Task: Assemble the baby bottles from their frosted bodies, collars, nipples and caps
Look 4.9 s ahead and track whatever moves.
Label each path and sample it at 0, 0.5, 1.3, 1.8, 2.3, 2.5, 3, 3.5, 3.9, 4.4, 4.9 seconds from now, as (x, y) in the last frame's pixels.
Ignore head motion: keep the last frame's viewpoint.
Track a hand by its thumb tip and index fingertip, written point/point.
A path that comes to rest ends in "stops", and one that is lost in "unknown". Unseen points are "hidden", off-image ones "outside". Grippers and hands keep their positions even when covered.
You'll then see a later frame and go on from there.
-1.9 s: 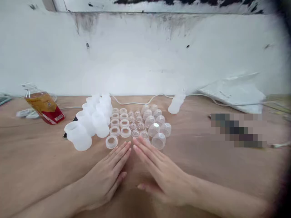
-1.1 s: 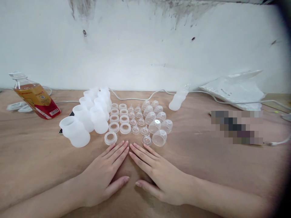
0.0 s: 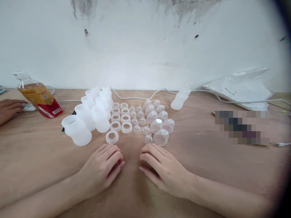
translucent screw collar: (112, 137) (121, 144) (124, 143) (120, 140) (125, 141) (127, 142) (127, 136) (130, 137) (127, 140) (130, 138) (131, 146)
clear silicone nipple: (148, 139) (147, 142) (141, 151) (136, 154) (137, 140) (132, 143) (127, 137) (130, 140) (127, 144) (130, 142) (131, 147)
left hand: (120, 162)/(121, 164) (119, 160)/(127, 150) (124, 149)/(123, 140) (122, 146)/(120, 133) (129, 146)/(127, 134) (130, 150)/(130, 139) (130, 142)/(125, 134) (129, 138)/(128, 133) (126, 138)/(125, 137) (128, 139)/(125, 136) (128, 142)/(123, 143)
right hand: (144, 167)/(140, 163) (151, 154)/(141, 145) (140, 154)/(134, 149) (142, 159)/(131, 146) (138, 144)/(136, 138) (137, 148)/(130, 143) (129, 141)/(123, 132) (130, 136)/(132, 137) (131, 146)/(128, 138) (132, 143)/(126, 136) (133, 144)/(128, 142)

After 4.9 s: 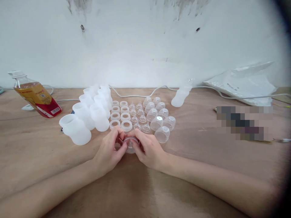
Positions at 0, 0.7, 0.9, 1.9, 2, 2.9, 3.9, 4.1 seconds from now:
translucent screw collar: (131, 144) (128, 135) (128, 136) (132, 138) (132, 138) (129, 137) stops
clear silicone nipple: (130, 145) (128, 138) (128, 138) (132, 142) (132, 142) (129, 141) (128, 132) (128, 132)
left hand: (127, 140)/(123, 141) (126, 137)/(124, 132) (129, 138)/(125, 133) (130, 141)/(129, 135) (129, 140)/(128, 135) (128, 138)/(126, 134) (125, 139)/(122, 135) (124, 139)/(123, 137)
right hand: (133, 142)/(128, 140) (135, 140)/(126, 130) (134, 141)/(126, 131) (135, 138)/(129, 133) (134, 138)/(128, 133) (134, 143)/(126, 133) (134, 140)/(131, 134) (134, 140)/(134, 138)

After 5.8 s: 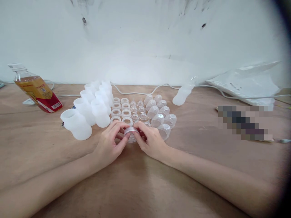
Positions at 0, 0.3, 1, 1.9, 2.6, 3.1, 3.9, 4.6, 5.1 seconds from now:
translucent screw collar: (131, 134) (129, 133) (130, 134) (129, 134) (131, 132) (141, 134) (142, 134) (139, 135) (144, 134)
clear silicone nipple: (131, 136) (128, 136) (129, 137) (129, 134) (138, 131) (148, 132) (149, 135) (147, 135) (151, 135)
frosted bottle body: (76, 124) (76, 124) (76, 124) (76, 124) (76, 124) (106, 132) (120, 135) (120, 137) (121, 132)
left hand: (129, 134)/(131, 129) (126, 133)/(127, 131) (125, 136)/(128, 133) (127, 132)/(128, 128) (87, 126)/(55, 103) (109, 143)/(103, 123) (122, 143)/(123, 121) (121, 143)/(126, 129) (117, 137)/(116, 120)
right hand: (134, 133)/(135, 134) (132, 137)/(133, 133) (134, 139)/(130, 130) (132, 134)/(129, 129) (136, 138)/(132, 125) (142, 141)/(139, 127) (143, 143)/(140, 126) (137, 144)/(133, 128) (140, 143)/(137, 127)

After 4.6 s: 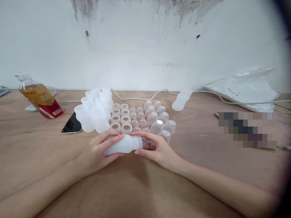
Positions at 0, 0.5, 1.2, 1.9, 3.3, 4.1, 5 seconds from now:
translucent screw collar: (138, 143) (142, 142) (141, 147) (143, 142) (143, 144) (144, 141) (145, 143)
clear silicone nipple: (145, 143) (150, 142) (148, 146) (151, 142) (150, 145) (151, 143) (153, 144)
frosted bottle body: (119, 145) (120, 140) (118, 143) (121, 142) (121, 143) (122, 139) (123, 142)
left hand: (120, 151)/(125, 136) (116, 145)/(115, 127) (112, 142)/(111, 133) (116, 148)/(114, 124) (113, 143)/(114, 128) (113, 147)/(114, 135) (116, 149)/(116, 130)
right hand: (136, 153)/(132, 136) (138, 151)/(136, 135) (140, 154)/(134, 143) (140, 150)/(138, 134) (139, 153)/(136, 138) (141, 149)/(139, 133) (142, 152)/(140, 135)

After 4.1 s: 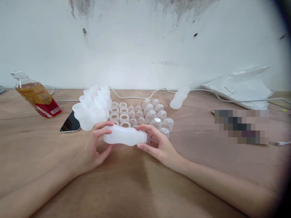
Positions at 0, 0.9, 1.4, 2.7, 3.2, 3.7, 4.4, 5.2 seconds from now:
translucent screw collar: (142, 137) (144, 139) (142, 139) (142, 148) (140, 143) (132, 130) (132, 129) (137, 134)
clear silicone nipple: (150, 139) (151, 140) (150, 140) (150, 149) (148, 143) (141, 127) (140, 124) (145, 131)
frosted bottle body: (121, 136) (122, 139) (121, 139) (123, 148) (121, 145) (116, 138) (115, 140) (118, 145)
clear dome cap: (164, 132) (164, 132) (164, 132) (164, 132) (164, 132) (162, 138) (150, 122) (147, 131)
left hand: (112, 144)/(113, 132) (115, 146)/(115, 127) (116, 147)/(116, 128) (118, 152)/(123, 139) (117, 151)/(119, 138) (117, 145)/(113, 130) (117, 146)/(114, 131) (119, 150)/(119, 136)
right hand: (140, 145)/(137, 130) (141, 149)/(138, 131) (139, 146)/(137, 131) (137, 159)/(135, 140) (150, 134)/(148, 137) (165, 140)/(163, 133) (154, 124)/(150, 115) (145, 140)/(139, 124)

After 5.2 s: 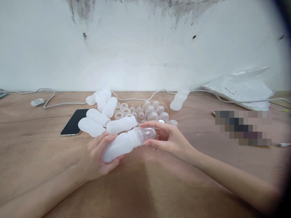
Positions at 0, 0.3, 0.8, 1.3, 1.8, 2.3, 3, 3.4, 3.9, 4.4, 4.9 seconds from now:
translucent screw collar: (137, 137) (136, 141) (137, 146) (183, 101) (200, 100) (195, 99) (199, 98) stops
clear silicone nipple: (145, 134) (144, 138) (146, 143) (198, 93) (205, 93) (201, 94) (203, 92) stops
frosted bottle body: (119, 147) (119, 150) (120, 153) (161, 119) (193, 111) (189, 109) stops
clear dome cap: (147, 134) (146, 138) (148, 144) (204, 92) (206, 93) (202, 93) (204, 91) stops
frosted bottle body: (121, 125) (121, 125) (121, 125) (121, 125) (121, 125) (121, 125) (121, 125) (121, 125) (121, 125) (121, 123) (114, 123)
left hand: (120, 153)/(120, 139) (120, 156)/(120, 140) (123, 162)/(122, 144) (122, 159)/(124, 137) (121, 157)/(131, 144) (124, 163)/(134, 162) (125, 165)/(136, 150) (125, 166)/(136, 150) (88, 133)/(101, 114) (92, 134)/(105, 118) (95, 125)/(102, 117)
right hand: (145, 143)/(139, 127) (145, 148)/(138, 131) (143, 157)/(137, 137) (189, 106)/(201, 67) (196, 98)/(213, 80) (193, 96)/(206, 88) (141, 173)/(132, 144) (142, 174)/(133, 147) (136, 134)/(130, 116) (126, 123)/(119, 108) (114, 123)/(109, 110)

